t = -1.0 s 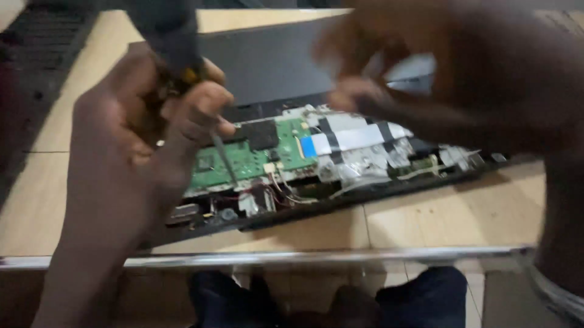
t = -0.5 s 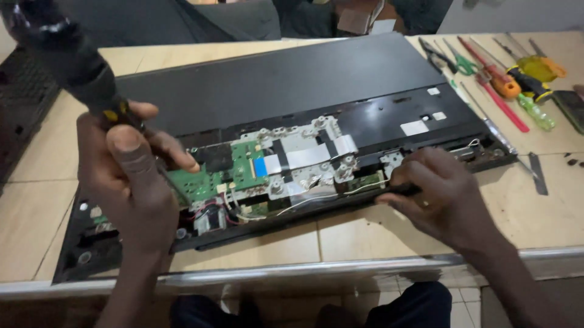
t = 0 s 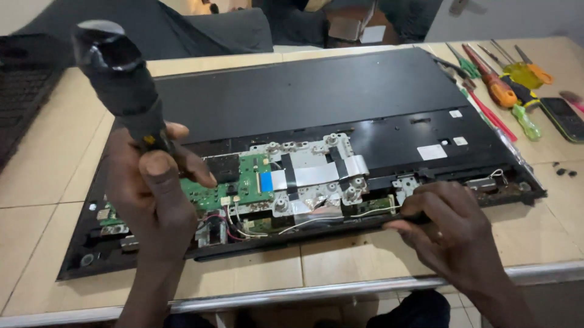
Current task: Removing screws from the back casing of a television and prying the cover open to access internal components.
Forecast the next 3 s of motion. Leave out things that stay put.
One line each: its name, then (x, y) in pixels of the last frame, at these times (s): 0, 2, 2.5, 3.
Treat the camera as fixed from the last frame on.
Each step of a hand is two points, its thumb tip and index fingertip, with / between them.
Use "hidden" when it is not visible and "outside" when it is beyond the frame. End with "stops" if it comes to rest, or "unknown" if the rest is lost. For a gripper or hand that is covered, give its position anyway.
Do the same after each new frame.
black and yellow taped-handle screwdriver: (139, 118) hidden hidden (407, 280)
left hand: (156, 154)/(179, 133) (187, 213)/(198, 213) (196, 213)/(194, 216) (279, 305)/(270, 288)

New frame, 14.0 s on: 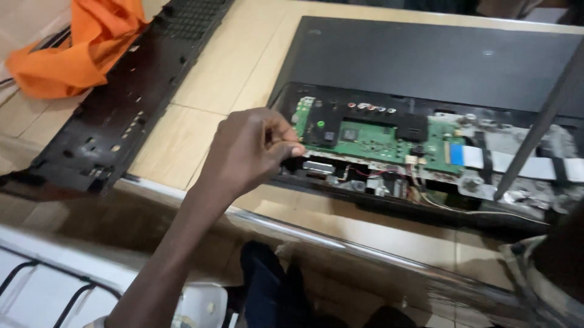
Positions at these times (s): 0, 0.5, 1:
black and yellow taped-handle screwdriver: hidden (578, 290) outside
left hand: (306, 147)/(292, 152) (426, 230)/(430, 223) outside

